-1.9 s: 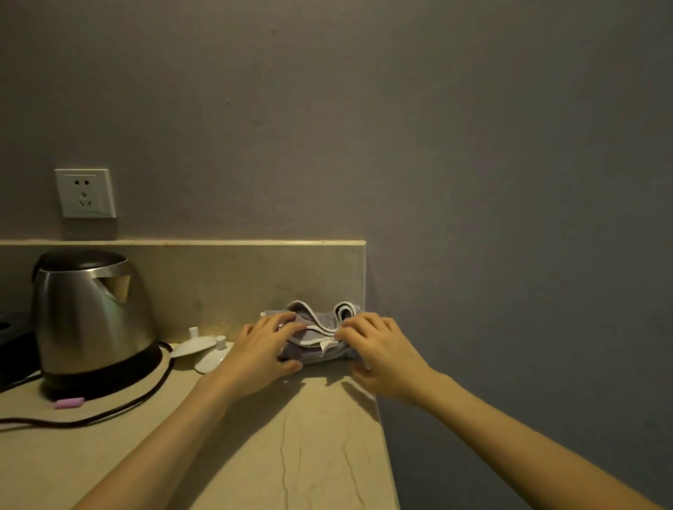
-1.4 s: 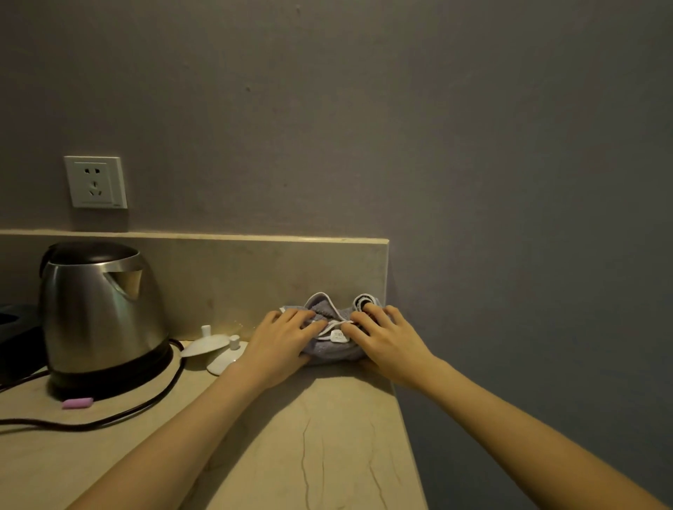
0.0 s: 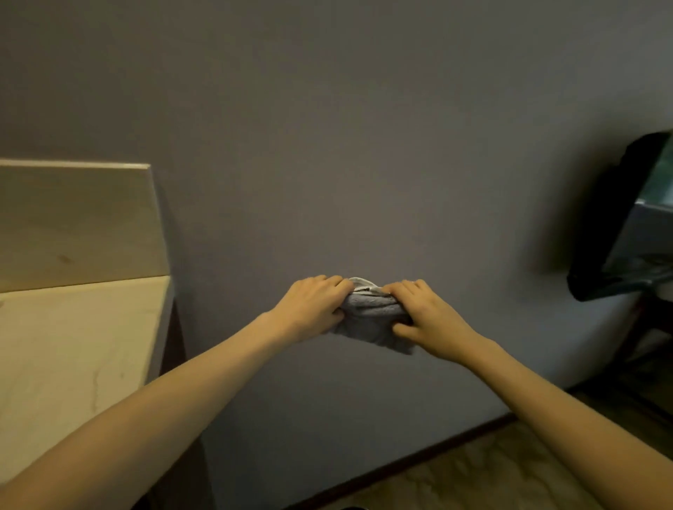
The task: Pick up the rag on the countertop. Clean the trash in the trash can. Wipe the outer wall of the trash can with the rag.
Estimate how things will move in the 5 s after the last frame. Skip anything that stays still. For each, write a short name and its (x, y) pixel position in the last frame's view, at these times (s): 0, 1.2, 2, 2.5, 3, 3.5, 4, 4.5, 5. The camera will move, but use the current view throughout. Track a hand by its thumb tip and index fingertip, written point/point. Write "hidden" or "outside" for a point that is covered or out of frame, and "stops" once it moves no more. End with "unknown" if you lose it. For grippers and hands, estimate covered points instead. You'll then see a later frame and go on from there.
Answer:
gray rag with white trim: (370, 313) outside outside outside outside outside outside outside outside
left hand: (336, 308)/(343, 291) outside outside outside outside outside outside outside outside
right hand: (395, 323)/(381, 294) outside outside outside outside outside outside outside outside

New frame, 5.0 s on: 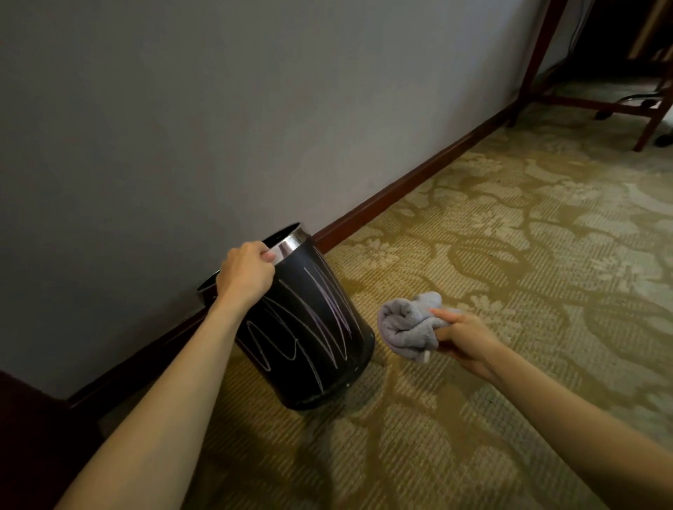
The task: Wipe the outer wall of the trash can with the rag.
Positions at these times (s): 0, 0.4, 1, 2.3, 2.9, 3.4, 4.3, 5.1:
gray rag with white trim: (411, 325) (421, 357) (423, 362) (337, 292) (348, 321) (382, 353) (393, 348) (395, 350)
black trash can with silver rim: (294, 319) (303, 317) (303, 317) (298, 319) (284, 317) (296, 316) (307, 309) (305, 306)
left hand: (264, 250)/(265, 265) (287, 248)/(288, 263) (293, 240)/(292, 253) (291, 244)/(295, 253) (218, 264)/(234, 267) (234, 260)/(247, 270) (262, 241)/(277, 248) (273, 235)/(285, 243)
right hand: (433, 342)/(422, 320) (420, 356)/(418, 352) (407, 361)/(394, 350) (339, 292)/(326, 261) (353, 320)/(341, 301) (376, 342)/(366, 328) (386, 333)/(378, 329) (387, 338)/(387, 337)

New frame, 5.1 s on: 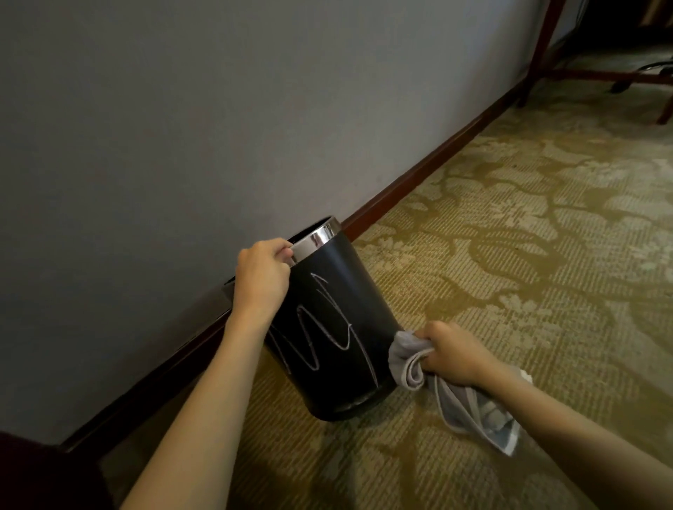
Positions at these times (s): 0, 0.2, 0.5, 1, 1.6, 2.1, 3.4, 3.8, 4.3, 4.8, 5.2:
gray rag with white trim: (431, 376) (412, 341) (377, 284) (428, 373) (392, 322) (426, 371) (381, 293) (405, 372) (376, 289) (418, 371) (395, 316)
black trash can with silver rim: (319, 322) (325, 322) (335, 323) (326, 322) (330, 321) (325, 322) (333, 322) (322, 320) (335, 323) (334, 323) (339, 326)
left hand: (279, 249)/(293, 257) (293, 248)/(306, 256) (321, 253)/(330, 262) (298, 249)/(307, 251) (308, 250)/(314, 249) (299, 250)/(303, 247) (322, 250)/(329, 250) (297, 245)/(302, 244) (335, 252)/(337, 258) (334, 251)/(336, 251) (353, 257)/(352, 269)
right hand: (419, 361)/(421, 361) (405, 324)/(389, 311) (380, 280)/(380, 262) (420, 359)/(411, 345) (397, 318)/(378, 291) (426, 368)/(402, 350) (390, 290)/(368, 265) (402, 387)/(380, 362) (386, 288)/(365, 263) (419, 374)/(402, 347) (392, 315)/(384, 282)

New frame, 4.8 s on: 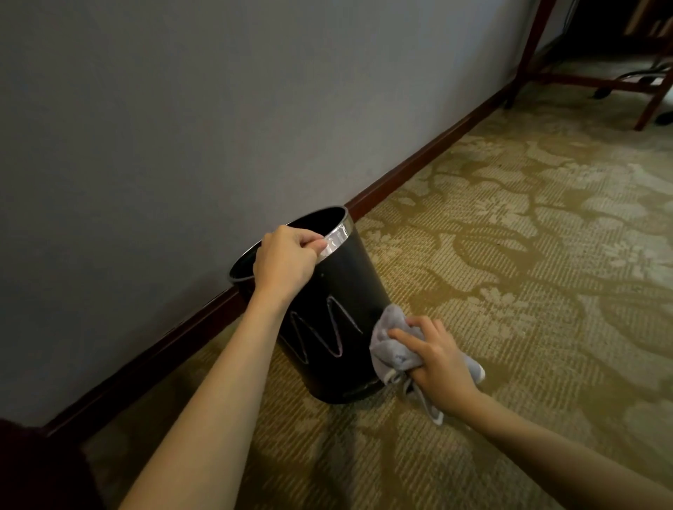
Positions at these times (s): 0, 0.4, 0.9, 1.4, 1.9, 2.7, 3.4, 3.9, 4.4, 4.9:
gray rag with white trim: (401, 354) (380, 301) (382, 306) (402, 298) (400, 341) (407, 341) (409, 349) (381, 268) (395, 327) (382, 341)
left hand: (322, 237)/(325, 238) (341, 243)/(340, 255) (267, 287)/(280, 278) (290, 275)/(300, 282) (259, 253)/(274, 261) (270, 245)/(289, 250) (280, 247)/(297, 250) (296, 253)/(314, 259) (297, 252)/(310, 252) (277, 251)/(292, 254)
right hand: (402, 357)/(386, 331) (377, 300)/(370, 268) (380, 306)/(376, 275) (403, 293)/(395, 265) (398, 339)/(386, 321) (411, 332)/(404, 330) (410, 337)/(405, 336) (386, 266)/(380, 258) (393, 315)/(387, 305) (378, 342)/(370, 317)

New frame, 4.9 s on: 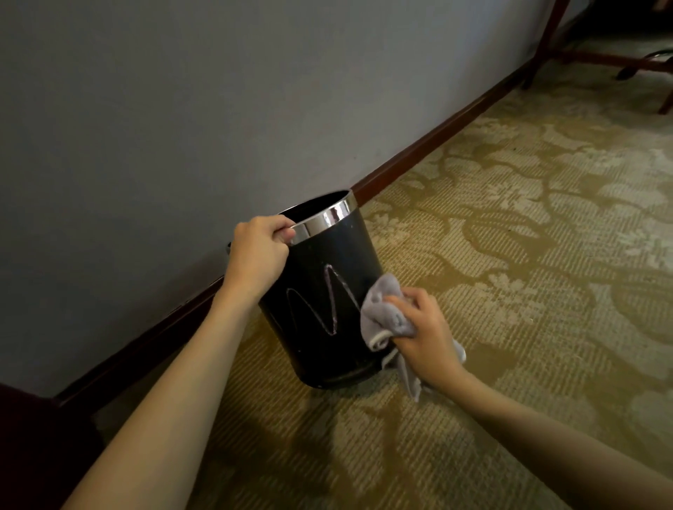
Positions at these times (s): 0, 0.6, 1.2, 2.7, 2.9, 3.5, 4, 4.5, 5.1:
gray rag with white trim: (389, 323) (378, 249) (410, 329) (434, 373) (442, 328) (435, 309) (402, 309) (394, 244) (385, 260)
black trash can with silver rim: (319, 291) (330, 290) (328, 290) (339, 291) (340, 291) (339, 288) (322, 283) (342, 284) (336, 288)
left hand: (285, 229)/(300, 233) (303, 227)/(316, 230) (308, 227)/(320, 226) (326, 226)/(340, 225) (318, 230)/(330, 225) (320, 225)/(330, 226) (283, 220)/(294, 212) (337, 223)/(345, 239) (326, 226)/(337, 228)
right hand: (386, 324)/(378, 298) (381, 246)/(366, 218) (407, 322)/(395, 308) (424, 365)/(427, 364) (442, 317)/(433, 308) (433, 300)/(427, 290) (404, 310)/(389, 288) (396, 241)/(390, 217) (383, 257)/(377, 229)

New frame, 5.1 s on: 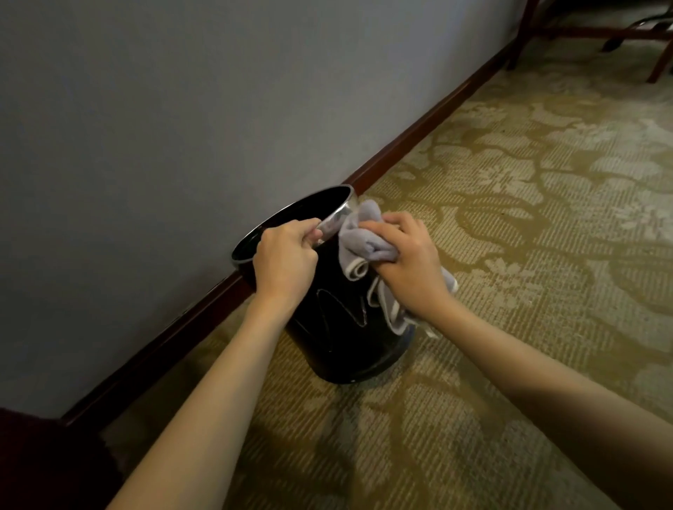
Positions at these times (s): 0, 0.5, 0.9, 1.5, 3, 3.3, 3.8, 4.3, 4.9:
gray rag with white trim: (372, 256) (400, 351) (371, 262) (397, 299) (379, 275) (411, 317) (384, 290) (375, 254) (401, 310)
left hand: (310, 226)/(322, 227) (295, 226)/(300, 215) (312, 227)/(318, 232) (285, 272)/(285, 259) (264, 236)/(277, 238) (272, 236)/(283, 239) (279, 236)/(289, 239) (303, 239)/(312, 243) (299, 236)/(307, 242)
right hand: (370, 253)/(361, 224) (399, 366)/(376, 338) (376, 262)/(358, 237) (404, 310)/(383, 283) (380, 270)/(370, 256) (405, 309)/(393, 298) (384, 288)/(382, 276) (374, 249)/(370, 230) (398, 306)/(395, 293)

